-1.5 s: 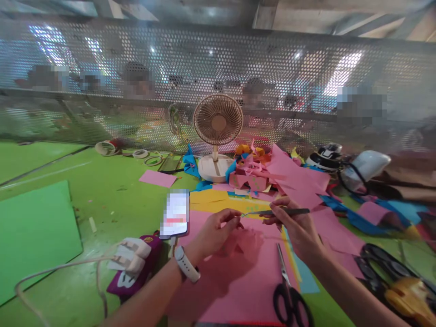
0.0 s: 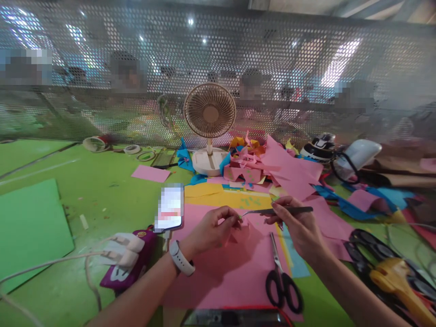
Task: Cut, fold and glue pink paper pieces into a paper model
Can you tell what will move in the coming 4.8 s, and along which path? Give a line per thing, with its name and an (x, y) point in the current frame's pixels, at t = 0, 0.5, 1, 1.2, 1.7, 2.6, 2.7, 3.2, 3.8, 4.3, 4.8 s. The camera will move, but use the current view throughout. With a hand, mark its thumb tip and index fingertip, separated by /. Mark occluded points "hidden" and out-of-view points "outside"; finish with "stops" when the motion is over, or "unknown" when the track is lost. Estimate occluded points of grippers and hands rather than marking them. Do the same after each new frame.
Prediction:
metal tweezers: (279, 212) (280, 212) (277, 215) (278, 215) (277, 218) (278, 217) (278, 217) (287, 209) (266, 219) stops
left hand: (239, 217)/(240, 224) (239, 219)/(242, 219) (240, 230)/(246, 217) (240, 228)/(244, 217) (242, 232)/(247, 219) (243, 231)/(247, 221) (244, 231)/(247, 222) (244, 231)/(247, 216) (249, 239)/(243, 199) (249, 238)/(247, 204) (248, 237)/(250, 209)
right hand: (274, 206)/(275, 206) (277, 205)/(278, 204) (274, 208)/(274, 205) (273, 209)/(274, 206) (271, 211)/(273, 208) (272, 211)/(273, 209) (272, 211)/(273, 208) (286, 203)/(281, 199) (254, 237)/(251, 223) (254, 236)/(250, 220) (252, 236)/(249, 220)

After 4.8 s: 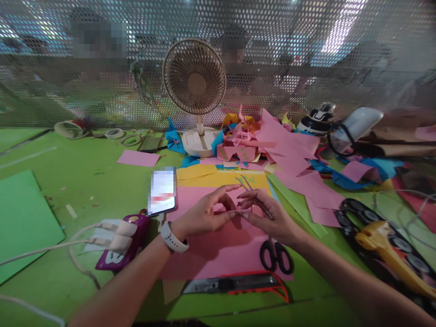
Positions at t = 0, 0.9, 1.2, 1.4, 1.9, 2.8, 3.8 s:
metal tweezers: (255, 197) (255, 195) (256, 195) (255, 198) (264, 190) (288, 206) (289, 205)
small folded pink paper piece: (235, 213) (233, 210) (234, 209) (231, 210) (226, 197) (235, 202) (233, 201)
left hand: (239, 215)/(241, 187) (238, 213)/(241, 190) (236, 209)/(238, 187) (241, 213)/(243, 194) (212, 176)/(216, 188) (225, 207)/(228, 202) (225, 194)/(223, 203)
right hand: (244, 214)/(240, 198) (245, 211)/(240, 197) (245, 210)/(240, 197) (243, 214)/(238, 200) (251, 199)/(249, 189) (301, 211)/(280, 201) (304, 209)/(302, 207)

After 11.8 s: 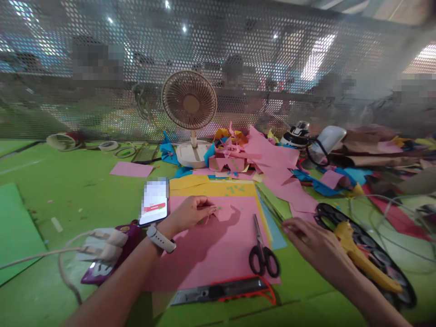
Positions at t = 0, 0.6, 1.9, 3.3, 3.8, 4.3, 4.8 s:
metal tweezers: (276, 213) (278, 215) (224, 177) (221, 178) (214, 181) (222, 183) (224, 186)
small folded pink paper piece: (223, 213) (222, 215) (226, 222) stops
left hand: (219, 209)/(218, 213) (219, 211)/(218, 218) (219, 217)/(221, 221) stops
right hand: (287, 233)/(283, 230) (284, 219)/(289, 218) (212, 175)/(212, 179) (209, 177)/(210, 182) (203, 182)/(204, 186) (212, 180)/(213, 185) (215, 184)/(215, 187)

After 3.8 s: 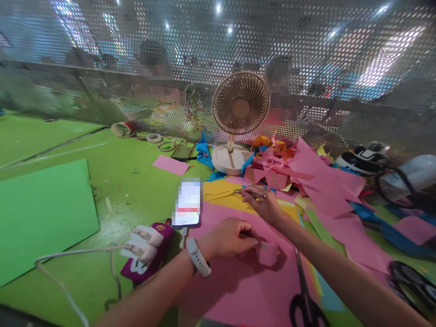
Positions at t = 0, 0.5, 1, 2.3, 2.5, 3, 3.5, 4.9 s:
metal tweezers: (252, 193) (262, 197) (263, 201) (261, 205) (261, 205) (263, 206) (266, 202) (304, 221)
small folded pink paper piece: (268, 253) (268, 252) (269, 254) (267, 252) (267, 252) (267, 253) (267, 253) (279, 275)
left hand: (261, 244)/(261, 247) (259, 244)/(261, 247) (261, 245)/(261, 248) (259, 245)/(259, 247) (259, 245)/(259, 247) (260, 245)/(259, 248) (262, 245)/(260, 248) (265, 260)/(269, 266)
right hand: (243, 194)/(242, 197) (254, 194)/(252, 198) (256, 199)/(254, 202) (252, 203)/(251, 207) (254, 201)/(252, 204) (255, 203)/(253, 207) (259, 196)/(257, 198) (294, 214)/(290, 215)

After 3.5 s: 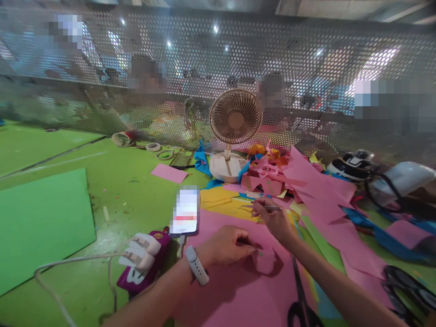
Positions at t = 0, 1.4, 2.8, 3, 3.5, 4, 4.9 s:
metal tweezers: (262, 209) (298, 226) (291, 238) (297, 231) (295, 229) (295, 230) (321, 230)
small folded pink paper piece: (264, 260) (275, 282) (272, 278) (271, 273) (269, 256) (269, 256) (274, 260)
left hand: (259, 251)/(258, 255) (262, 266)/(267, 273) (262, 264)/(262, 271) (263, 256)/(262, 263) (261, 234)/(263, 240) (261, 233)/(262, 243) (268, 258)/(262, 254)
right hand: (256, 203)/(254, 205) (289, 219)/(285, 220) (279, 232)/(275, 231) (290, 224)/(286, 224) (295, 220)/(289, 221) (296, 221)/(289, 222) (320, 223)/(314, 220)

